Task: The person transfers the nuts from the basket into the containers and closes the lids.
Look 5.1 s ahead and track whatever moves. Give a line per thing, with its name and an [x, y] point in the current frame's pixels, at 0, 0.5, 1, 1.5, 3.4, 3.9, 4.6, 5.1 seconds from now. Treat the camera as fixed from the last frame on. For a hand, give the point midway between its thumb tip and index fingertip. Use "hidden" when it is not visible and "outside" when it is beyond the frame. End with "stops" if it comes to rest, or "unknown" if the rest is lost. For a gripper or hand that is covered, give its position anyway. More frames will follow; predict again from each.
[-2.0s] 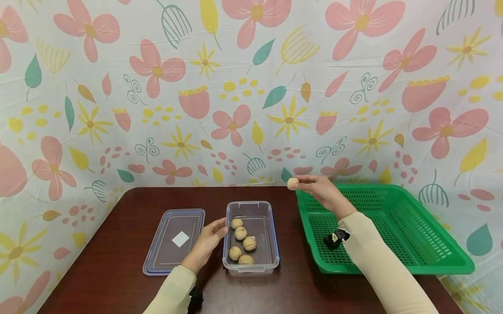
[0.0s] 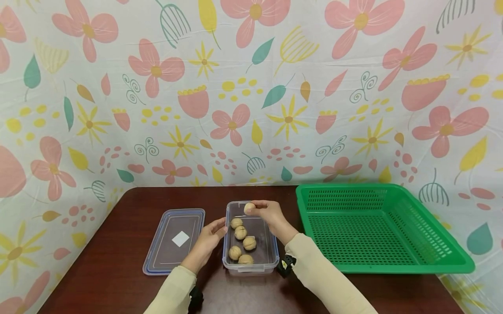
walnut: [249, 208] [248, 214] [247, 219] stops
clear plastic lid with blue rim: [175, 240] [175, 240] [175, 240] [175, 240] [177, 241] [177, 240] [178, 238] [179, 226]
left hand: [235, 223] [234, 223] [234, 223] [235, 223] [172, 229] unknown
right hand: [257, 206] [255, 212] [260, 212] [257, 208] [203, 239] [200, 241] [201, 239] [203, 225]

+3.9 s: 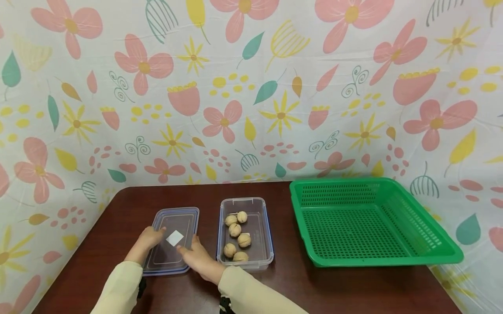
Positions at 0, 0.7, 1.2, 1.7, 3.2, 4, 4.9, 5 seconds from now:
clear plastic lid with blue rim: [171, 240] [171, 237] [172, 225] [187, 210] [231, 182] [237, 195] [243, 224] [243, 225]
right hand: [194, 240] [195, 237] [197, 224] [216, 207] [272, 177] [271, 188] [274, 212] [274, 215]

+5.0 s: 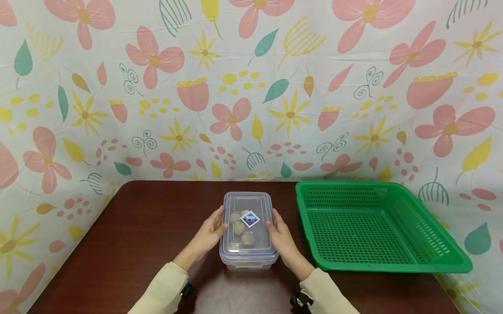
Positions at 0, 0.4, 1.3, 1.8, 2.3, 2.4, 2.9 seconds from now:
left hand: [234, 215] [235, 220] [229, 226] [229, 228] [233, 230] [233, 229] unknown

